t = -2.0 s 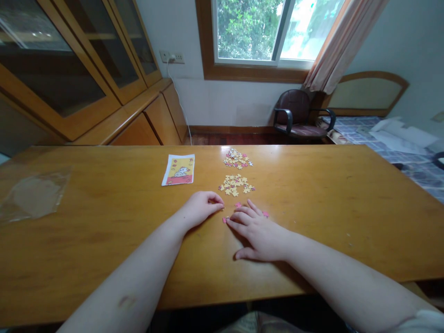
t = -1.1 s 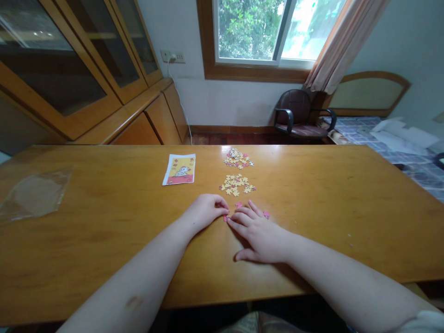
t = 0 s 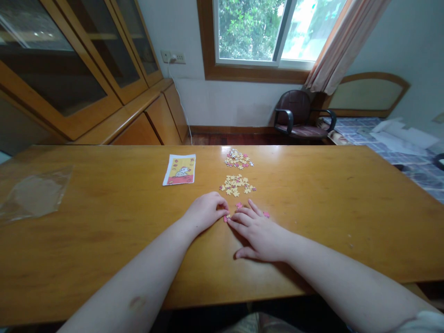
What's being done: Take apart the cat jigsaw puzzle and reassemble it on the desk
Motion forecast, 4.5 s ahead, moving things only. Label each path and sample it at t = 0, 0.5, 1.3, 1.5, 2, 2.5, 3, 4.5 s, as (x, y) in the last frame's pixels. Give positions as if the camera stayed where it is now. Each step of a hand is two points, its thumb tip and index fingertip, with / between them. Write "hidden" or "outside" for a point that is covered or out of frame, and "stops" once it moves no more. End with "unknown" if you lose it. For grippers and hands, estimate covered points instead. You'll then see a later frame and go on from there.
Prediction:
left hand: (227, 211)/(227, 212) (227, 210)/(225, 210) (226, 213)/(224, 213) (228, 212)/(225, 212) (226, 206)/(226, 210) (219, 199)/(229, 195) (229, 212)/(234, 204) (234, 217)/(237, 213)
right hand: (234, 262)/(226, 221) (244, 219)/(244, 214) (237, 244)/(229, 220) (245, 220)/(242, 210) (261, 207)/(256, 208) (254, 218)/(249, 221) (256, 214)/(251, 215) (243, 215)/(247, 209)

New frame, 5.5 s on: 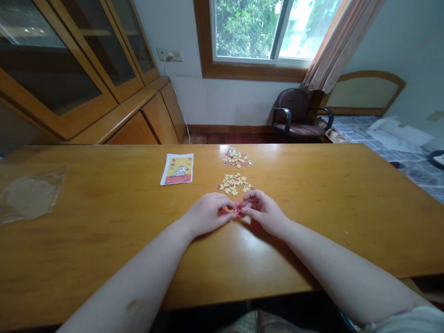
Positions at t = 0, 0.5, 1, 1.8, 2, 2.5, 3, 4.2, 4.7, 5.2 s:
pink puzzle piece: (237, 210) (224, 208) (224, 209) (225, 209) (226, 210) (225, 209) (226, 209) (224, 210) stops
left hand: (234, 214)/(234, 212) (223, 208)/(222, 207) (222, 209)/(222, 207) (222, 206)/(224, 208) (224, 207)/(227, 209) (223, 205)/(226, 208) (225, 209)/(223, 208) (224, 212)/(224, 210) stops
right hand: (241, 211)/(244, 202) (237, 242)/(227, 216) (236, 244)/(227, 216) unknown

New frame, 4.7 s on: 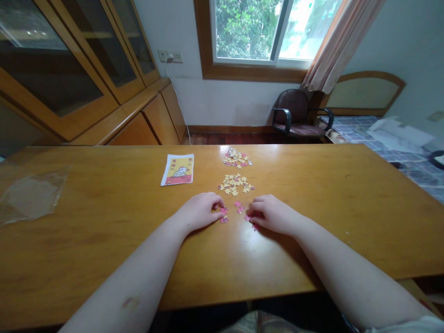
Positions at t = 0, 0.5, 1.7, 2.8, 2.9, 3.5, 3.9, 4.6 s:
pink puzzle piece: (239, 210) (239, 210) (239, 210) (239, 210) (239, 210) (239, 210) (239, 210) (249, 212)
pink puzzle piece: hidden (265, 213) (265, 211) (247, 214) (247, 214) (248, 213) (248, 214) (252, 204)
left hand: (224, 213)/(222, 211) (223, 212)/(221, 211) (244, 241)/(250, 223) stops
right hand: (249, 219)/(249, 218) (261, 202)/(260, 205) (269, 213)/(263, 214) (249, 213)/(247, 213) (250, 213)/(247, 212) (250, 213)/(248, 212) (250, 213)/(248, 212) (253, 204)/(249, 206)

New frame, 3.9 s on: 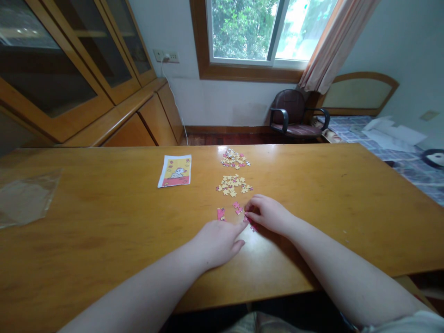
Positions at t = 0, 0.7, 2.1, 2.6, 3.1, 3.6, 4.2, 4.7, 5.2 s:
pink puzzle piece: (239, 211) (248, 213) stops
pink puzzle piece: (247, 215) (251, 205) (255, 201) (244, 208) stops
left hand: (242, 242)/(247, 224) (243, 242)/(247, 224) (242, 240)/(248, 222) (242, 240)/(247, 222) (242, 240)/(247, 223) (242, 240)/(247, 223) (245, 245)/(253, 233) (253, 243)/(253, 236) (248, 240)/(250, 243)
right hand: (249, 214)/(247, 213) (251, 205)/(248, 207) (257, 203)/(254, 204) (247, 208)/(244, 209) stops

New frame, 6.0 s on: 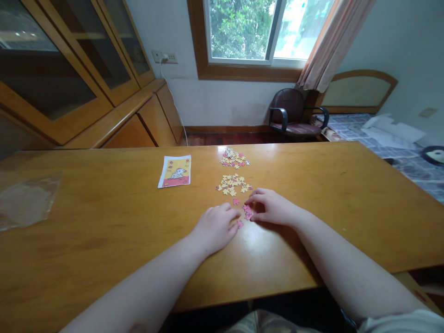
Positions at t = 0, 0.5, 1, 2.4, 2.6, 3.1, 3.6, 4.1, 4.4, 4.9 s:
pink puzzle piece: (239, 224) (234, 219) (233, 219) (237, 217) (238, 218) (242, 216) stops
pink puzzle piece: hidden hidden hidden hidden hidden hidden hidden (256, 223) (249, 228) (240, 223)
left hand: (240, 223)/(240, 219) (235, 219)/(231, 219) (232, 219)/(233, 219) (235, 219)/(235, 218) (235, 219)/(236, 218) (237, 222)/(245, 218) (236, 222)/(243, 221) (234, 216)/(242, 212) (238, 223)/(243, 220) (240, 225)/(237, 224)
right hand: (250, 219)/(246, 207) (247, 220)/(244, 210) (245, 219)/(242, 208) (243, 219)/(241, 209) (243, 219)/(241, 210) (249, 215)/(246, 207) (257, 222)/(257, 220) (260, 225)/(259, 224) (253, 230)/(253, 229) (244, 223)/(243, 224)

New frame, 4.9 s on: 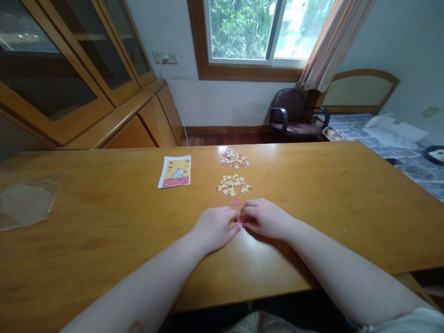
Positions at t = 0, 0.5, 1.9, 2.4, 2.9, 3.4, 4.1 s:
pink puzzle piece: (235, 202) (235, 202) (234, 202) (231, 207) (229, 213) (231, 215) (234, 215)
pink puzzle piece: (240, 224) (239, 220) (237, 218) stops
left hand: (239, 226)/(237, 225) (238, 220)/(235, 221) (234, 213)/(235, 203) (224, 210)/(232, 204) (226, 212)/(232, 209) (230, 215)/(228, 215) (232, 215)/(231, 215)
right hand: (244, 224)/(242, 224) (243, 220)/(241, 218) (243, 220)/(241, 220) (243, 218)/(242, 218) (245, 212)/(245, 209) (246, 217)/(242, 209) (243, 218)/(239, 216)

